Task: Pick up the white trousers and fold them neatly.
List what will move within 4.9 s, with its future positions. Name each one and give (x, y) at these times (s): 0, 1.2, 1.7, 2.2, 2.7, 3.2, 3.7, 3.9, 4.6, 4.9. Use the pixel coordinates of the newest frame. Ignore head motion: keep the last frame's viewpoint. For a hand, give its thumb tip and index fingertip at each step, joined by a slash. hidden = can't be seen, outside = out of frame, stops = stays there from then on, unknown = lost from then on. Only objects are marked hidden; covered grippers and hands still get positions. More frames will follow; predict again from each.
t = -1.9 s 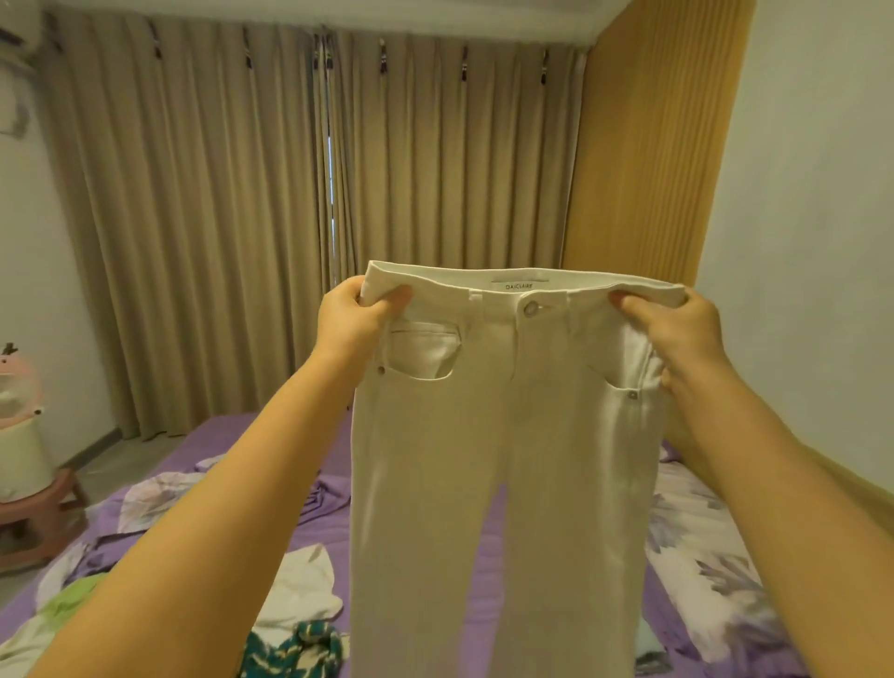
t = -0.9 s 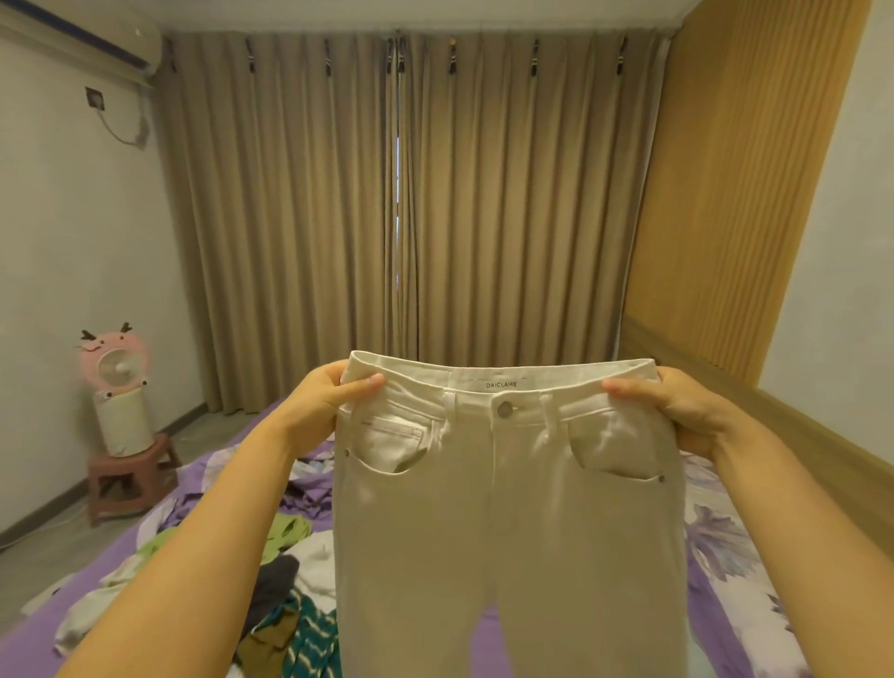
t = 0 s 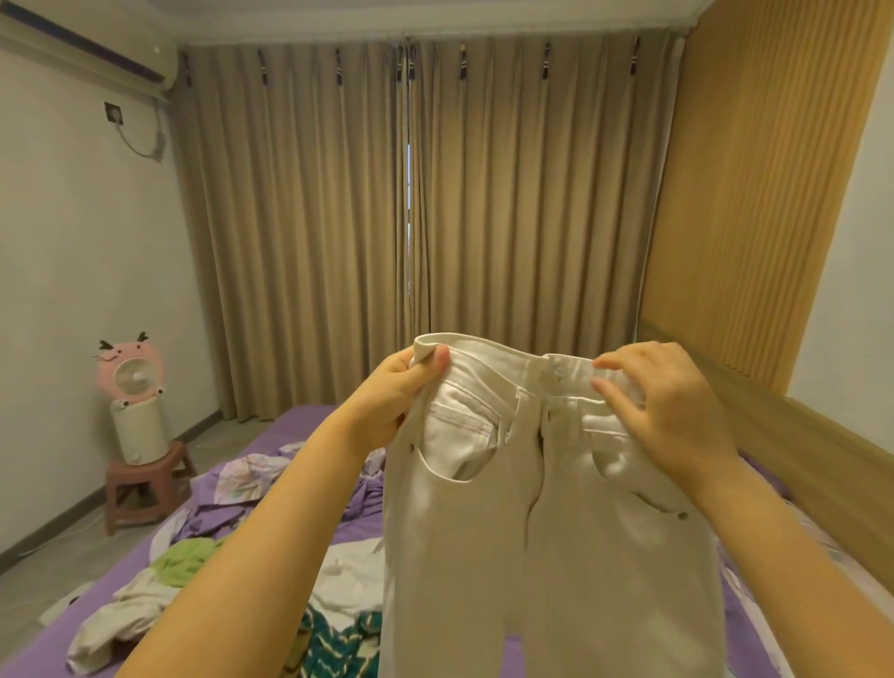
white trousers: (552, 538) (507, 558) (501, 564) (497, 564) (492, 578) outside outside outside outside outside
left hand: (450, 351)/(465, 361) (496, 347)/(505, 366) (500, 366)/(513, 378) (489, 339)/(503, 360) (454, 399)/(474, 415) outside outside outside outside outside
right hand: (599, 379)/(598, 367) (481, 412)/(479, 423) (470, 473)/(453, 454) (482, 406)/(474, 408) (480, 522)/(481, 514) outside outside outside outside outside

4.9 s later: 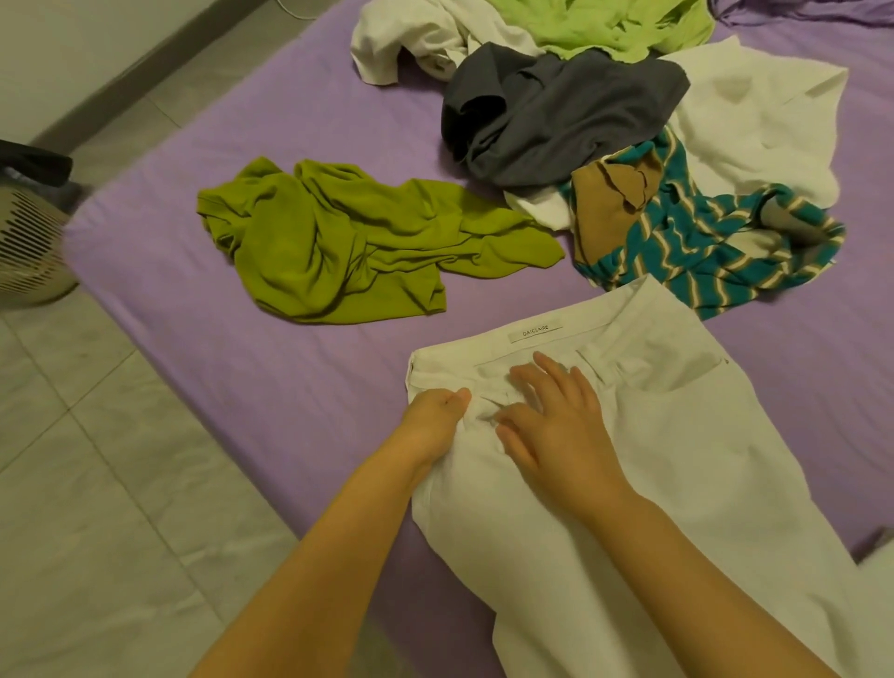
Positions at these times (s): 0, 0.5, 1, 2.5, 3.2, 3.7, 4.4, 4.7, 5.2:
white trousers: (664, 503) (657, 508) (644, 530) (654, 484) (634, 475) outside hidden hidden hidden
left hand: (465, 386)/(465, 424) (488, 419)/(497, 397) (491, 425)/(497, 408) (488, 443)/(452, 395) (467, 357)/(467, 369) outside/(802, 201) unknown
right hand: (503, 425)/(504, 429) (508, 458)/(521, 454) (545, 447)/(505, 422) (509, 423)/(519, 368) (670, 313)/(690, 302) outside unknown

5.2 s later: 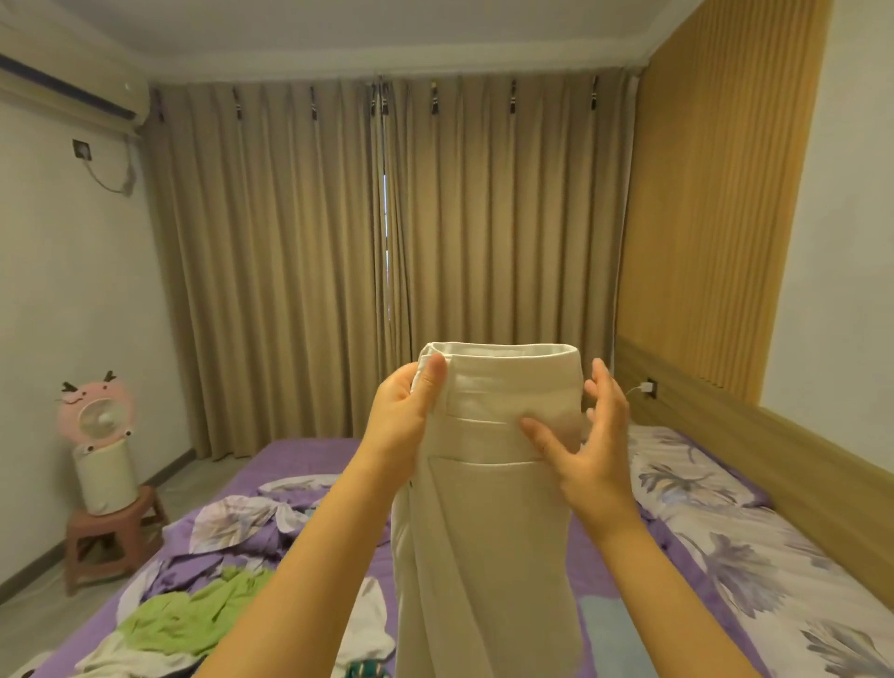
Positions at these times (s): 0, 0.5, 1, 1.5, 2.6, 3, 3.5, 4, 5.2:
white trousers: (492, 524) (512, 387) (488, 484) (412, 592) (377, 598) (488, 588) (607, 664) outside outside
left hand: (441, 352)/(462, 380) (397, 120)/(424, 163) (404, 302)/(398, 318) (475, 419)/(410, 432) (408, 319)/(329, 347) (386, 299)/(303, 342) (600, 360)/(531, 398) (495, 514)/(460, 541) outside
right hand: (524, 420)/(587, 357) (534, 256)/(538, 246) (496, 397)/(499, 377) (423, 560)/(429, 510) (500, 550)/(496, 550) (574, 441)/(568, 435) (709, 549)/(693, 551) (715, 555)/(768, 619) outside

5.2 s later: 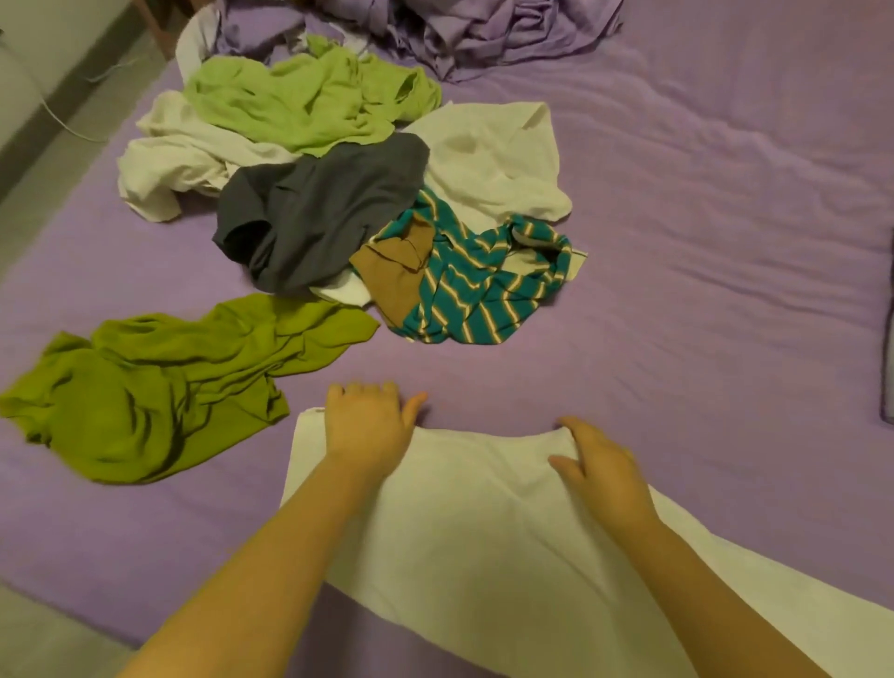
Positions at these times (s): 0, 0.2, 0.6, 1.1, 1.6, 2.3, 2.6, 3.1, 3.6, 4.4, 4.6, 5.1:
white trousers: (552, 559) (552, 566) (559, 556) (649, 607) (685, 633) (751, 664) (750, 676) (569, 617) (645, 610) (695, 622) (703, 618) (692, 615)
left hand: (421, 392)/(388, 397) (525, 492)/(522, 442) (521, 527)/(518, 462) (681, 643)/(661, 575) outside outside outside (460, 623)/(474, 638) (562, 601)/(579, 572) (694, 522)/(693, 492) (630, 529)/(640, 497) (666, 530)/(682, 506)
right hand: (554, 451)/(559, 419) (549, 443)/(561, 412) (580, 431)/(592, 440) (741, 593)/(734, 584) outside outside (804, 548)/(779, 528) (520, 452)/(504, 441) (743, 608)/(720, 570) (855, 573)/(845, 568) (766, 551)/(755, 520) (748, 513)/(739, 512)

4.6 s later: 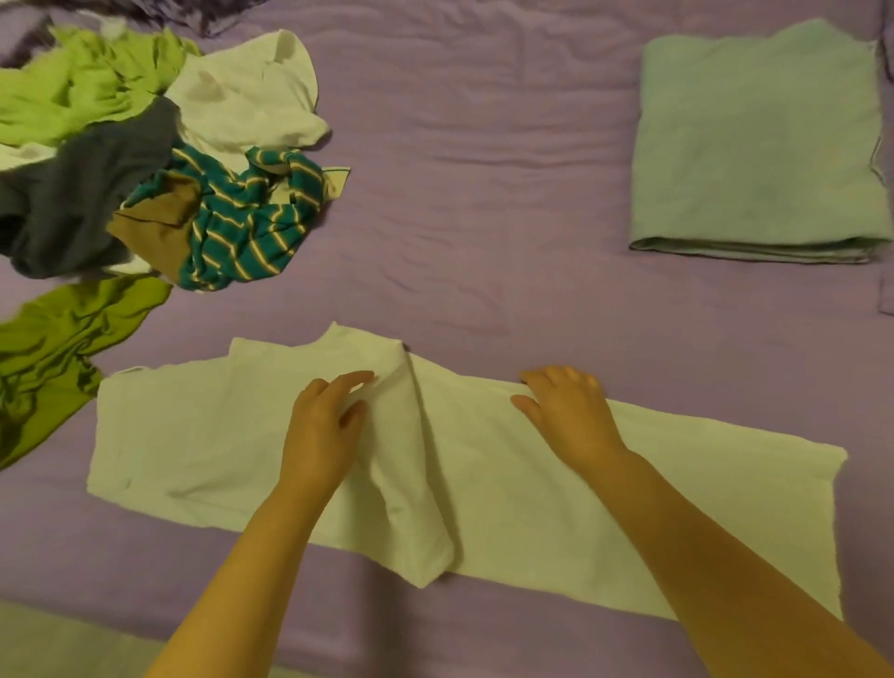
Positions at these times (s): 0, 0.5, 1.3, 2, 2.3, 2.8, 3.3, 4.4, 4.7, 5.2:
white trousers: (447, 461) (437, 461) (448, 472) (472, 453) (493, 445) (519, 451) (525, 453) (562, 452) (537, 452) (523, 451)
left hand: (356, 399)/(368, 370) (385, 392)/(400, 368) (529, 408)/(534, 394) (604, 382)/(597, 368) (668, 380)/(662, 376) (639, 393)/(640, 383) (661, 367)/(657, 370) (747, 370)/(739, 369) (735, 438)/(745, 397) (687, 468)/(658, 413)
right hand: (514, 393)/(519, 371) (503, 365)/(504, 368) (645, 448)/(647, 428) (695, 407)/(692, 402) (760, 404)/(770, 399) (809, 436)/(844, 400) (845, 462)/(865, 461) outside (859, 484)/(882, 490) (844, 430)/(872, 401)

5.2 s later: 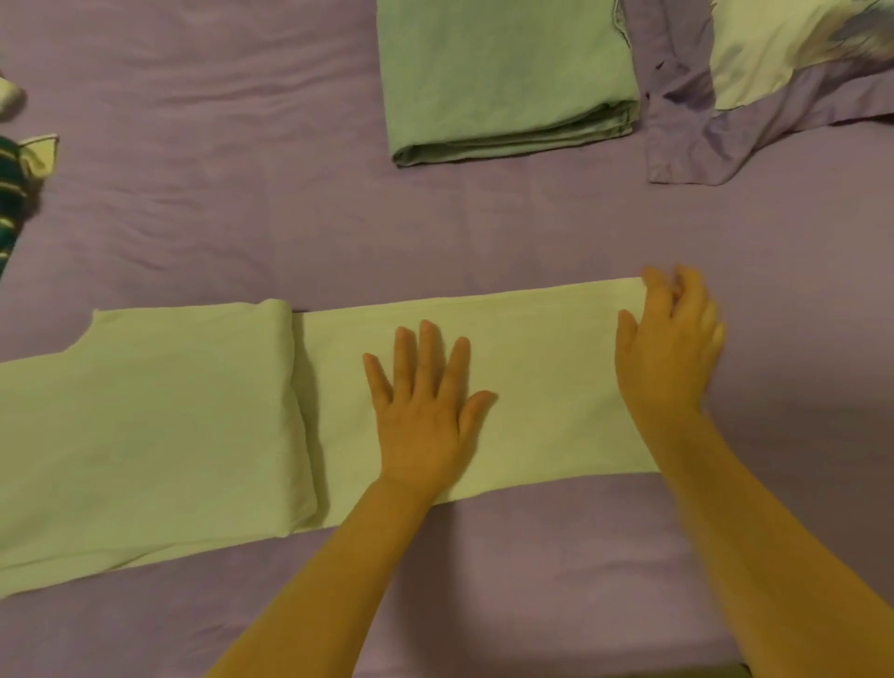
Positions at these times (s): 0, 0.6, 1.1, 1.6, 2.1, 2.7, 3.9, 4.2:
white trousers: (307, 419) (272, 429) (260, 432) (243, 436) (177, 449) (54, 508) (260, 430) (258, 433)
left hand: (484, 391)/(454, 340) (402, 527)/(388, 496) (391, 500)/(399, 496) (70, 484)/(50, 450) outside (216, 380)/(274, 360) (478, 475)/(503, 421) (385, 521)/(401, 459)
right hand: (629, 310)/(648, 275) (444, 490)/(441, 468) (417, 483)/(420, 474) (339, 445)/(357, 403) (151, 489)/(180, 429) (319, 414)/(311, 349) (667, 424)/(696, 382) (540, 489)/(529, 450)

